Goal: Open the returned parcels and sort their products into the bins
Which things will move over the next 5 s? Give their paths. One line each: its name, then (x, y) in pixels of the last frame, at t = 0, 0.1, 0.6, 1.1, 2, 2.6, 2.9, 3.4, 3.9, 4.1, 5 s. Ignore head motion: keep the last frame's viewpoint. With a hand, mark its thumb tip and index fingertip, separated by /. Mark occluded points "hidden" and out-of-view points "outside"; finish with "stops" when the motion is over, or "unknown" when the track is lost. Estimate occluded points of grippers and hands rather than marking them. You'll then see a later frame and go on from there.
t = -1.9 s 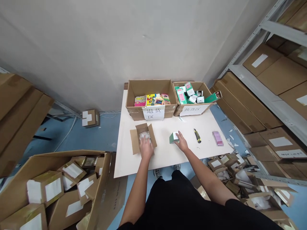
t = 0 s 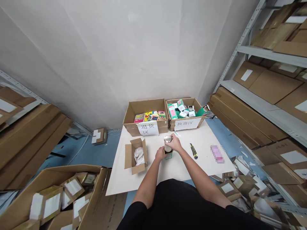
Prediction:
white cylindrical bottle: (168, 144) (168, 136) (169, 134) (174, 129) (181, 131) (181, 131) (177, 131) (172, 134) (167, 142) (168, 145) hidden
right hand: (165, 143)/(168, 138) (166, 135)/(169, 131) (169, 126)/(171, 124) (174, 135)/(178, 119) (181, 139)/(185, 121) (182, 142)/(185, 123) (180, 142)/(181, 123) (171, 145)/(176, 126) (172, 149)/(173, 148) (172, 147)/(173, 150) (168, 156)/(169, 152)

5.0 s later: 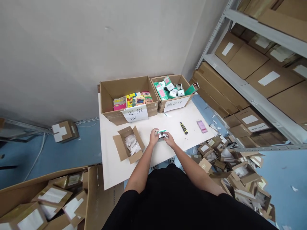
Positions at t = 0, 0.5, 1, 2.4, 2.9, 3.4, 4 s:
green and white product box: (162, 135) (161, 135) (162, 135) (162, 133) (169, 109) (181, 76) (173, 87)
left hand: (159, 135)/(159, 130) (159, 138)/(161, 135) (160, 138)/(162, 135) (160, 134)/(158, 132) (167, 106)/(165, 106) (177, 81)/(176, 73) (170, 91)/(169, 83)
right hand: (164, 138)/(164, 134) (165, 138)/(165, 134) (166, 137)/(164, 135) (163, 134)/(163, 133) (173, 106)/(171, 107) (183, 80)/(183, 74) (174, 92)/(172, 85)

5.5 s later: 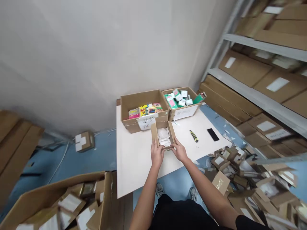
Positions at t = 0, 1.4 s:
small brown cardboard shipping box: (164, 135) outside
left hand: (163, 149)/(164, 147) (301, 183)/outside
right hand: (171, 148)/(170, 147) outside

